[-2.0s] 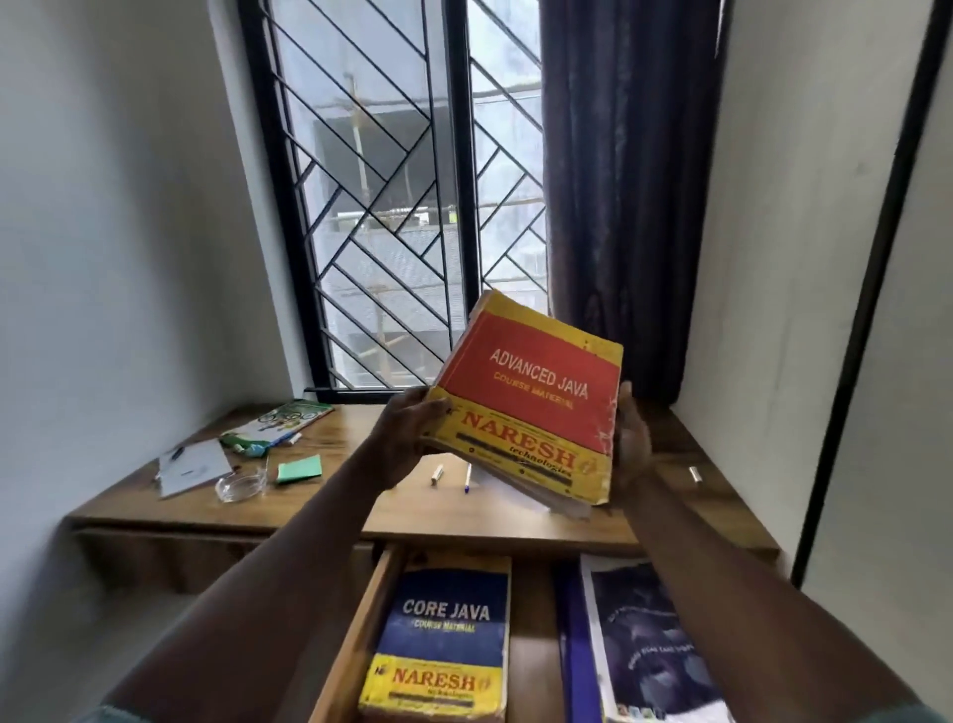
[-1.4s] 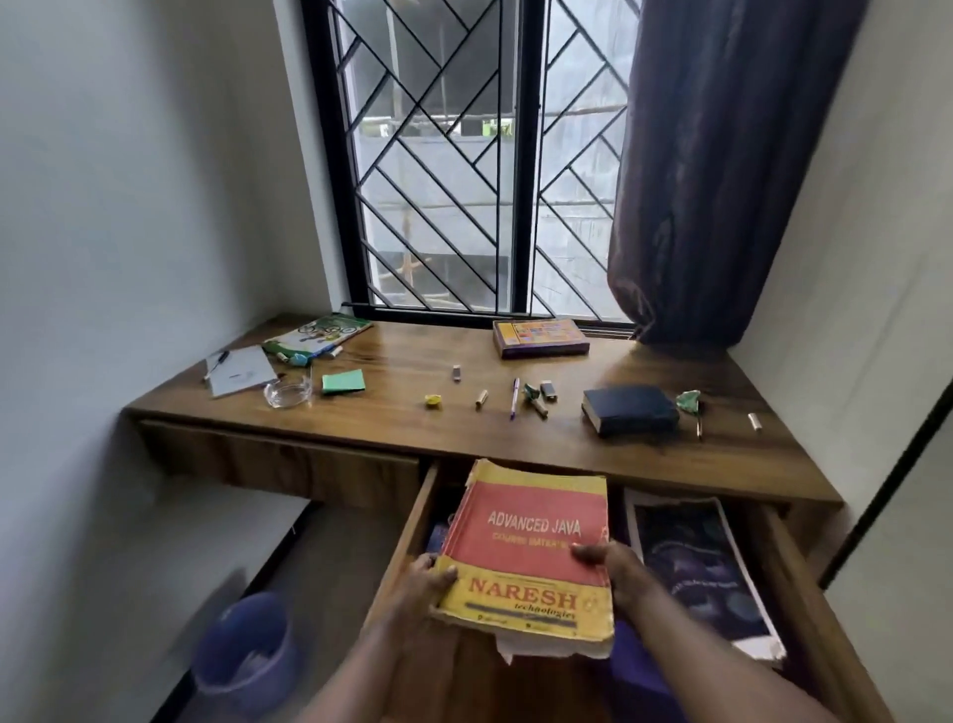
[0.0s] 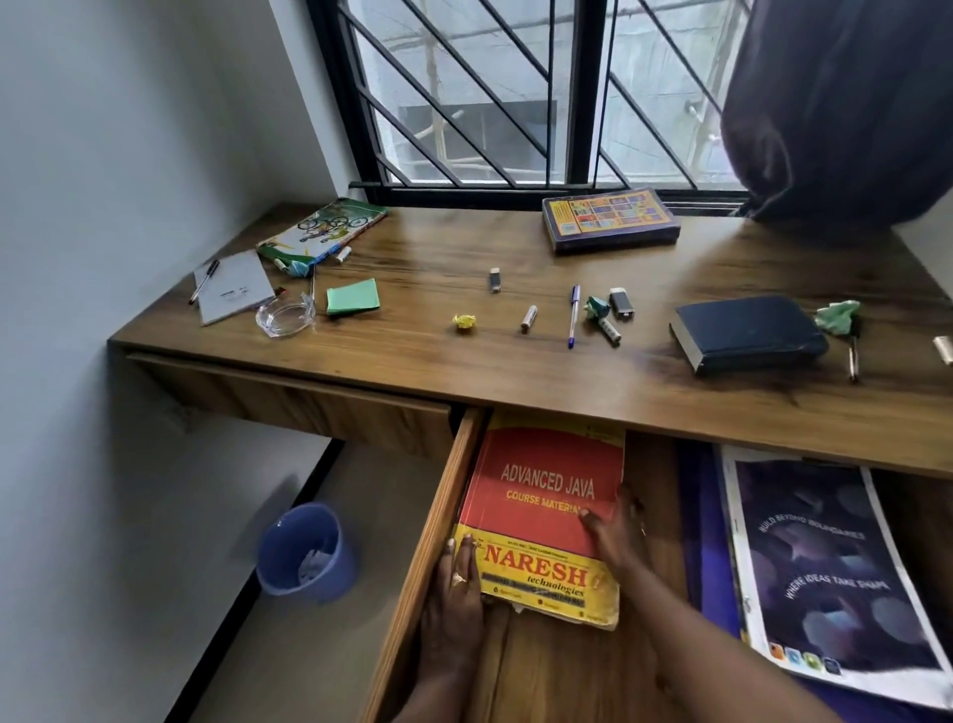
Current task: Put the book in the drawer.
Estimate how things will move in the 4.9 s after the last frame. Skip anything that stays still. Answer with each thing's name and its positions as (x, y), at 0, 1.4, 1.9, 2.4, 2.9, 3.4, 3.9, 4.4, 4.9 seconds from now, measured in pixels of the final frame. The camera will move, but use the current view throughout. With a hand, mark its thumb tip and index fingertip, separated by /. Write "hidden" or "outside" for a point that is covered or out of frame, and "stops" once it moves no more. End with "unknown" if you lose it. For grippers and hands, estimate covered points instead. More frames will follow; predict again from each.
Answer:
red and yellow Advanced Java book: (543, 511) (575, 534) stops
purple Quantitative Aptitude book: (608, 219) (608, 219) (608, 219) (606, 218) (602, 221) (550, 189) (479, 206) (433, 332) (527, 498)
left hand: (484, 624)/(478, 570) (413, 348)/(435, 333) (475, 261)/(484, 251) (559, 199)/(538, 199) (560, 211)/(554, 201) (539, 146)/(520, 123) (460, 225)/(461, 168) (385, 311)/(407, 320) (476, 470)/(487, 472)
right hand: (576, 512)/(608, 489) (502, 373)/(525, 363) (536, 274)/(553, 261) (566, 214)/(590, 233) (564, 225)/(585, 237) (565, 145)/(557, 175) (503, 190)/(470, 185) (481, 343)/(436, 342) (564, 522)/(558, 494)

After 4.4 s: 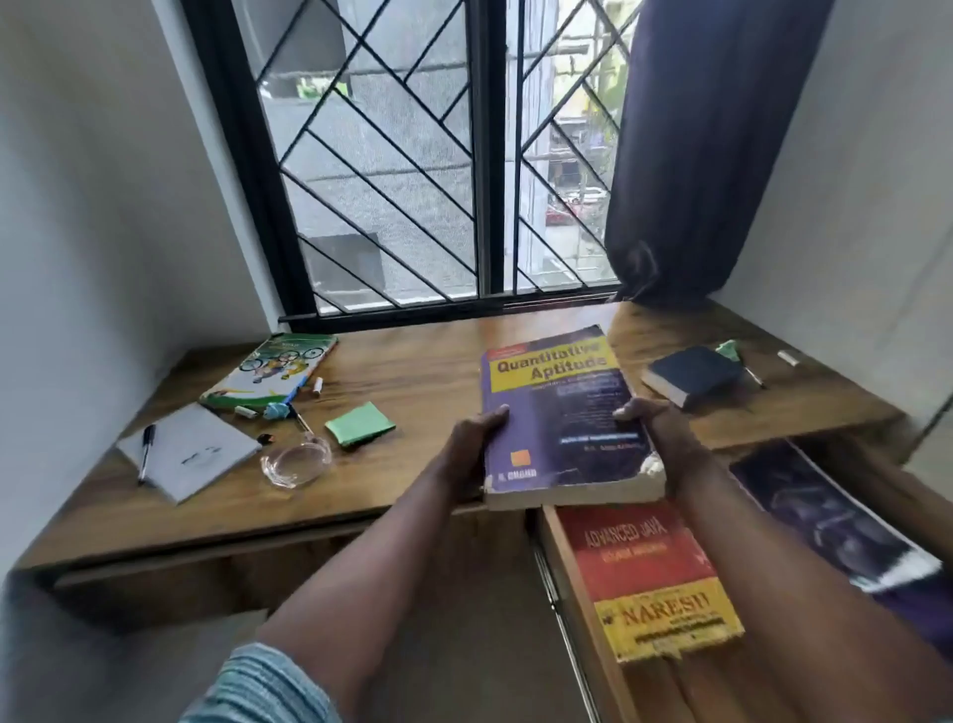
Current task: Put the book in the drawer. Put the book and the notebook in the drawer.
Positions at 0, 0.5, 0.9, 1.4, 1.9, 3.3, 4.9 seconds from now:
purple Quantitative Aptitude book: (566, 417) (692, 532) (692, 560) (653, 551) (638, 546) stops
left hand: (509, 412)/(531, 415) (635, 528)/(640, 527) (643, 558)/(633, 568) (607, 544)/(588, 552) (600, 556)/(574, 543) (359, 553)/(359, 523) (234, 388)/(212, 387)
right hand: (617, 414)/(605, 418) (736, 535)/(707, 519) (726, 560)/(712, 549) (676, 546)/(671, 532) (659, 533)/(665, 530) (408, 532)/(410, 523) (286, 359)/(291, 362)

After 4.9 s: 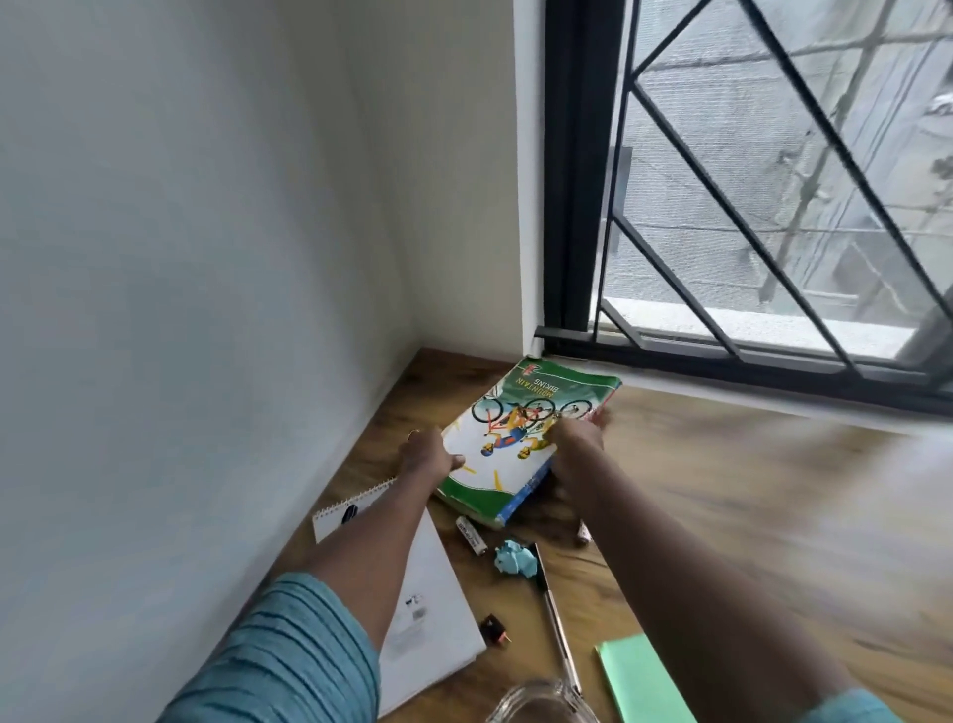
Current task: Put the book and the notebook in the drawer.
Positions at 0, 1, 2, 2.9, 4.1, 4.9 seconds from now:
green and pink cartoon notebook: (518, 432) outside hidden hidden hidden hidden
left hand: (464, 461)/(436, 441) outside unknown
right hand: (543, 431)/(548, 428) outside unknown

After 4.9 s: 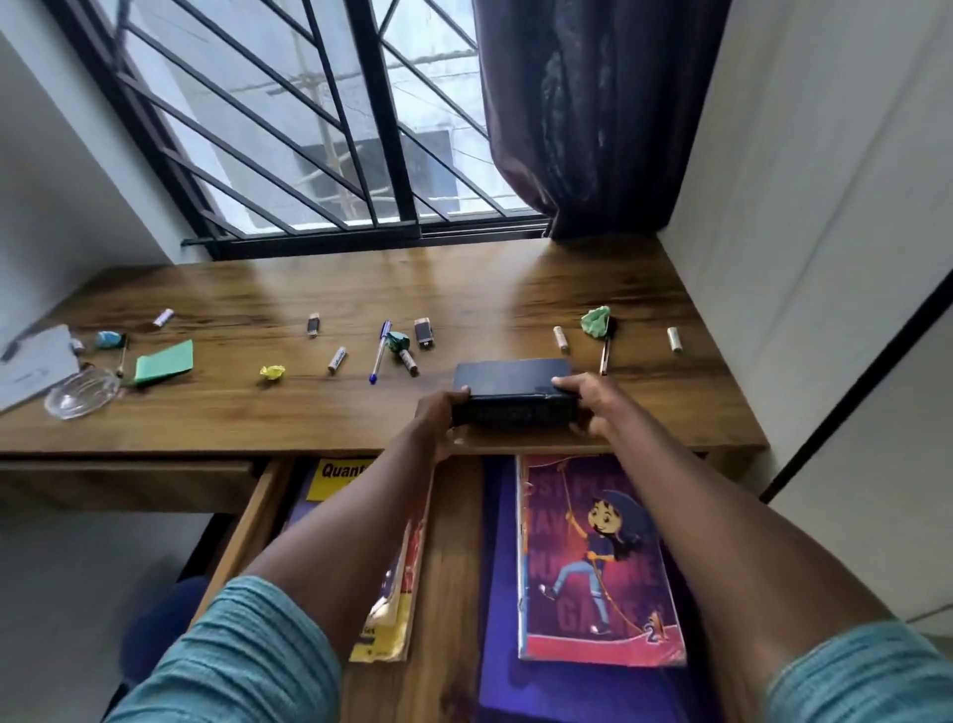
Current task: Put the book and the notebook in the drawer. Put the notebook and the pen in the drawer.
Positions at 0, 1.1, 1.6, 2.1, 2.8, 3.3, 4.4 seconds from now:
thick dark hardcover book: (514, 391) outside outside outside hidden hidden hidden
left hand: (470, 395)/(470, 396) outside unknown
right hand: (550, 383)/(558, 389) outside unknown

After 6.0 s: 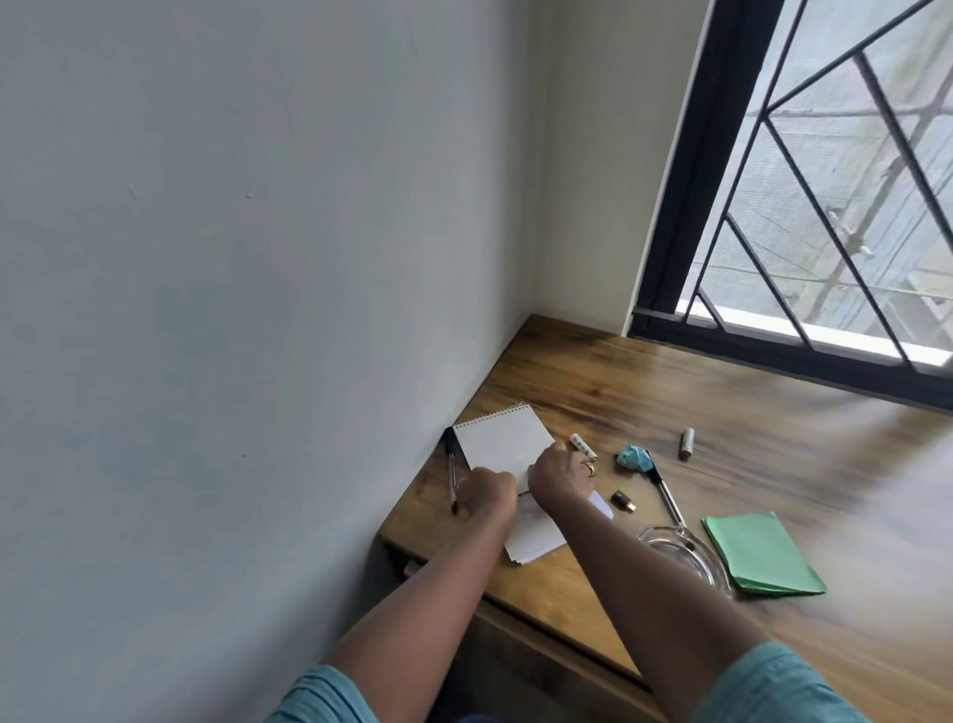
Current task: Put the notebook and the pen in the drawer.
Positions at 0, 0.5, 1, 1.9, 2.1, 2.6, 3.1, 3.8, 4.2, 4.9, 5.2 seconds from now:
spiral notepad with black cover and white back: (524, 474) (539, 464) (557, 452) outside outside outside outside outside outside stops

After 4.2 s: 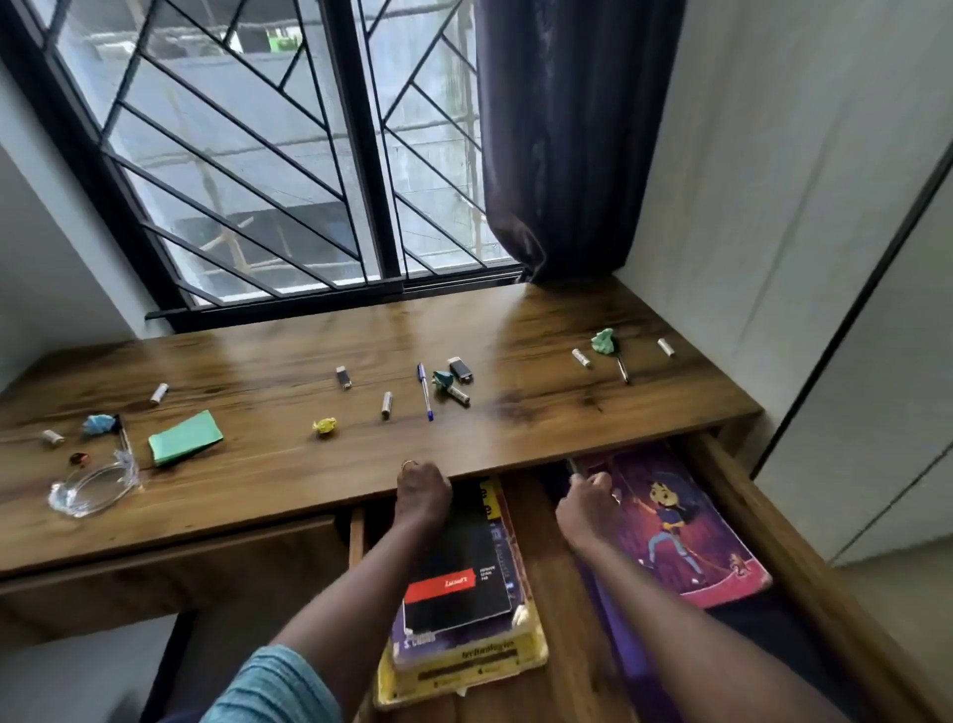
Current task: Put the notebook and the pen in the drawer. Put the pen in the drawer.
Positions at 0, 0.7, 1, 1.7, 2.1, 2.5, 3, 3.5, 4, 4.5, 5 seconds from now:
blue-capped pen: (424, 391) (425, 381) (432, 389) (507, 638) outside outside outside hidden hidden hidden hidden
black-capped pen: (621, 365) (621, 353) (634, 358) (556, 600) outside outside outside hidden hidden hidden hidden
left hand: (438, 473)/(431, 481) (424, 399)/(420, 407) (446, 415)/(434, 422) (500, 689)/(495, 686) outside outside (421, 714)/(414, 722) (224, 671)/(230, 675) outside outside outside
right hand: (577, 492)/(577, 482) (631, 366)/(631, 374) (646, 365)/(637, 377) (557, 650)/(557, 671) outside outside (451, 686)/(451, 694) (264, 664)/(266, 677) (10, 647)/(8, 654) (98, 421)/(104, 423) (124, 414)/(137, 414)

